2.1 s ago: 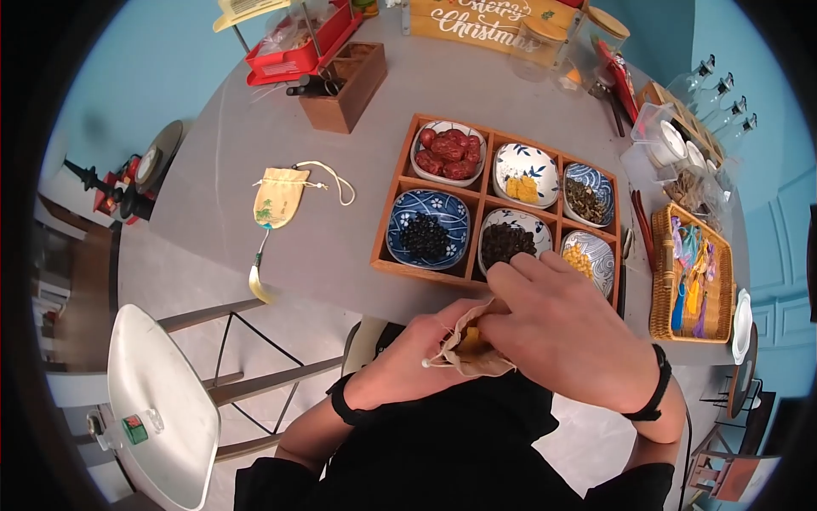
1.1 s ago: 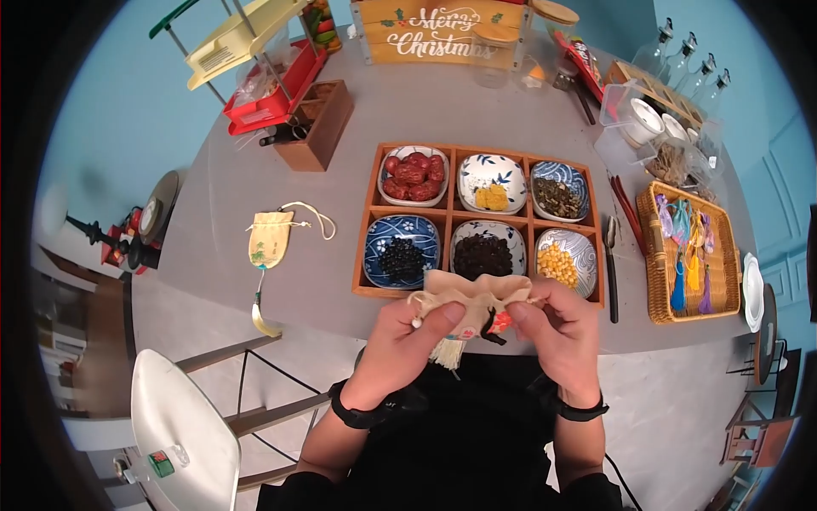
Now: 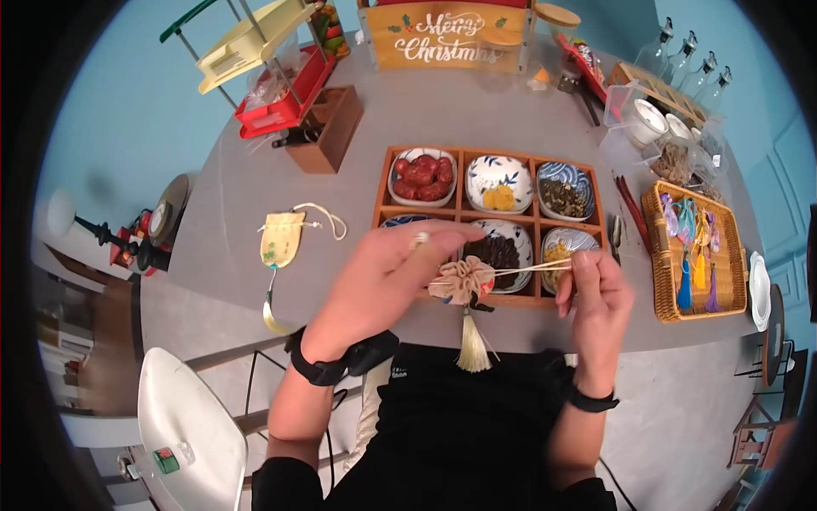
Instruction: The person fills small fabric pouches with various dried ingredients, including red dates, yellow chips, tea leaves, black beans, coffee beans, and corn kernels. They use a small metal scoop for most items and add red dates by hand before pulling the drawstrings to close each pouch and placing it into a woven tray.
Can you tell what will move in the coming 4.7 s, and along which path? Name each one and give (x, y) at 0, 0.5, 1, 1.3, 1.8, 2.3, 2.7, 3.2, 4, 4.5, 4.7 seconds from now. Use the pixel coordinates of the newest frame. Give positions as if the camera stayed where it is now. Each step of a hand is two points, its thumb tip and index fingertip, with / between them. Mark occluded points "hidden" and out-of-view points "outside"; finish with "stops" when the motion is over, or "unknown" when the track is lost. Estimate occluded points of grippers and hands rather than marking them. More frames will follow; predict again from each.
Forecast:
beige drawstring pouch with orange print and tassel: (462, 281) (488, 289) (515, 302) (537, 306) (719, 294) (725, 242) stops
left hand: (427, 214)/(449, 222) (481, 236)/(487, 272) (507, 226)/(520, 258) (519, 233)/(529, 261) (478, 318)/(490, 300) (420, 264)/(425, 261) (556, 256)/(550, 229) (408, 262)/(497, 218) (449, 282)/(441, 210) (290, 267)/(278, 255) (264, 260)/(248, 229)
right hand: (593, 250)/(574, 267) (571, 277)/(597, 220) (499, 315)/(516, 280) (525, 323)/(544, 298) (715, 287)/(719, 295) (722, 226)/(729, 230) (695, 270)/(699, 243) (490, 260)/(510, 201) (524, 347)/(451, 285) (732, 372)/(709, 384) unknown

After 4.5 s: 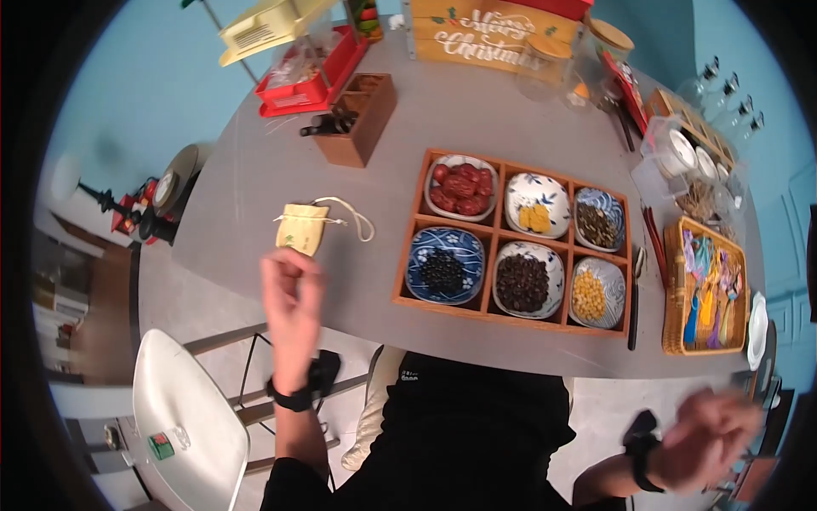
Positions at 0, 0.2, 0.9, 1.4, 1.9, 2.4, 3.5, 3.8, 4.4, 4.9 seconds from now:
yellow drawstring pouch with green print and tassel: (300, 230) (300, 230) (300, 230) (300, 230) (291, 231) (368, 345) (438, 362) (419, 362) (403, 357) (399, 345)
left hand: (316, 273)/(304, 259) (283, 256)/(267, 222) (287, 255)/(273, 229) (294, 241)/(279, 217) (299, 241)/(281, 235) (366, 361)/(374, 312) (441, 417)/(425, 324) (423, 384)/(419, 321) (404, 391)/(406, 333) (410, 389)/(412, 321)

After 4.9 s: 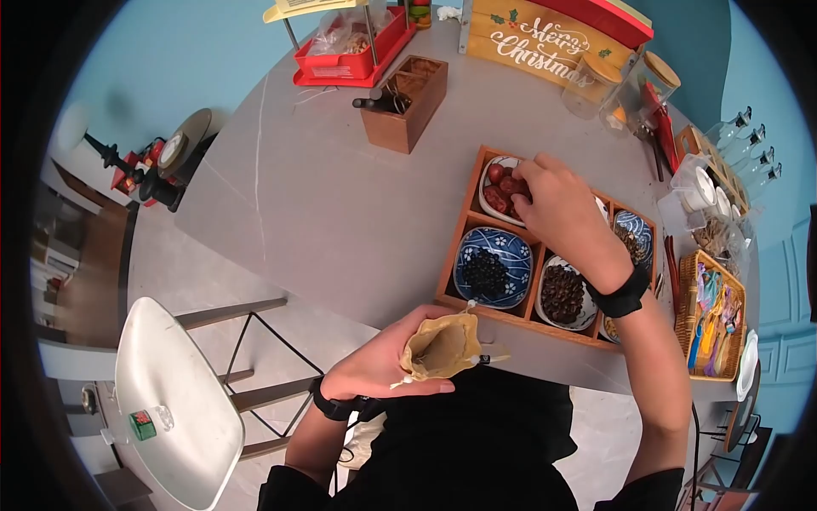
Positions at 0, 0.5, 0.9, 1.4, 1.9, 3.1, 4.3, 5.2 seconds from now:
yellow drawstring pouch with green print and tassel: (440, 346) (434, 366) (440, 384) (447, 402) (422, 380) (454, 387) (449, 369) (569, 370)
dried red date: (518, 189) hidden hidden hidden (428, 380) hidden (435, 373) hidden
left hand: (453, 393)/(458, 322) (459, 401)/(464, 331) (447, 420)/(466, 359) (447, 444)/(480, 383) (427, 431)/(451, 373) (459, 413)/(468, 356) (460, 397)/(468, 357) (559, 374)/(573, 353)
right hand: (523, 197)/(523, 179) (467, 377)/(460, 367) (487, 415)/(481, 402) (495, 426)/(466, 415) (546, 199)/(541, 183) (483, 378)/(489, 373) (539, 380)/(531, 329) (593, 387)/(602, 369)

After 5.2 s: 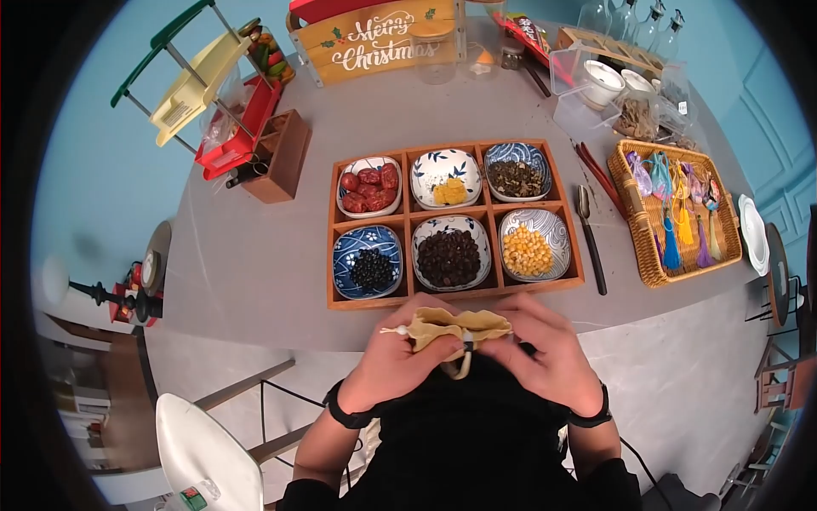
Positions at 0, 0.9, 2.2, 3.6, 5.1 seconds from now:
yellow drawstring pouch with green print and tassel: (457, 332) (488, 373) (507, 290) (694, 261) (662, 223)
left hand: (450, 340)/(452, 314) (522, 351)/(532, 340) (517, 263)/(525, 257) (401, 345)/(407, 326) (283, 343)/(299, 330)
right hand: (487, 344)/(487, 321) (545, 294)/(532, 246) (555, 335)/(577, 303) (711, 249)/(696, 234) unknown

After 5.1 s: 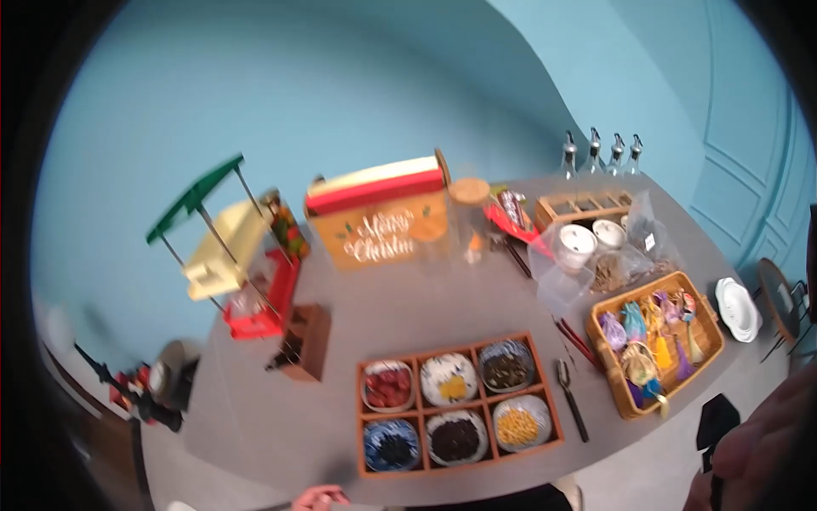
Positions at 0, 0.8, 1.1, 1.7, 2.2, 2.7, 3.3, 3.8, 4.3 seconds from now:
yellow drawstring pouch with green print and tassel: (638, 363) (638, 363) (638, 363) (638, 363) (638, 363) (644, 364) (438, 486) (417, 505) (425, 494)
left hand: (328, 498)/(339, 489) (327, 454)/(335, 450) (339, 442)/(339, 446) (367, 443)/(355, 418) (359, 443)/(355, 422) (361, 443)/(350, 422) (440, 501)/(432, 484) (421, 507)/(421, 491) (419, 504)/(395, 477)

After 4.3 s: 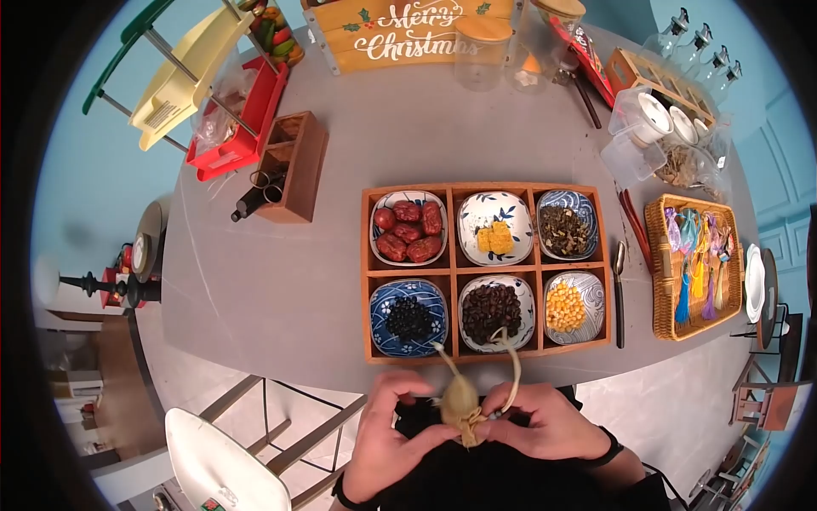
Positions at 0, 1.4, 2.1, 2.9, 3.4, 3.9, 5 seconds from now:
yellow drawstring pouch with green print and tassel: (462, 409) (439, 403) (400, 381) (371, 400) (369, 388) (372, 384) (380, 382)
left hand: (454, 423)/(424, 385) (403, 373)/(413, 352) (361, 351)/(397, 349) (335, 370)/(361, 372) (338, 363)/(359, 365) (334, 369)/(353, 363) (336, 379)/(358, 363)
right hand: (479, 432)/(478, 418) (460, 438)/(469, 412) (423, 391)/(420, 376) (410, 258)/(419, 232) (394, 418)/(396, 408) (390, 398)/(389, 382) (391, 443)/(389, 354)

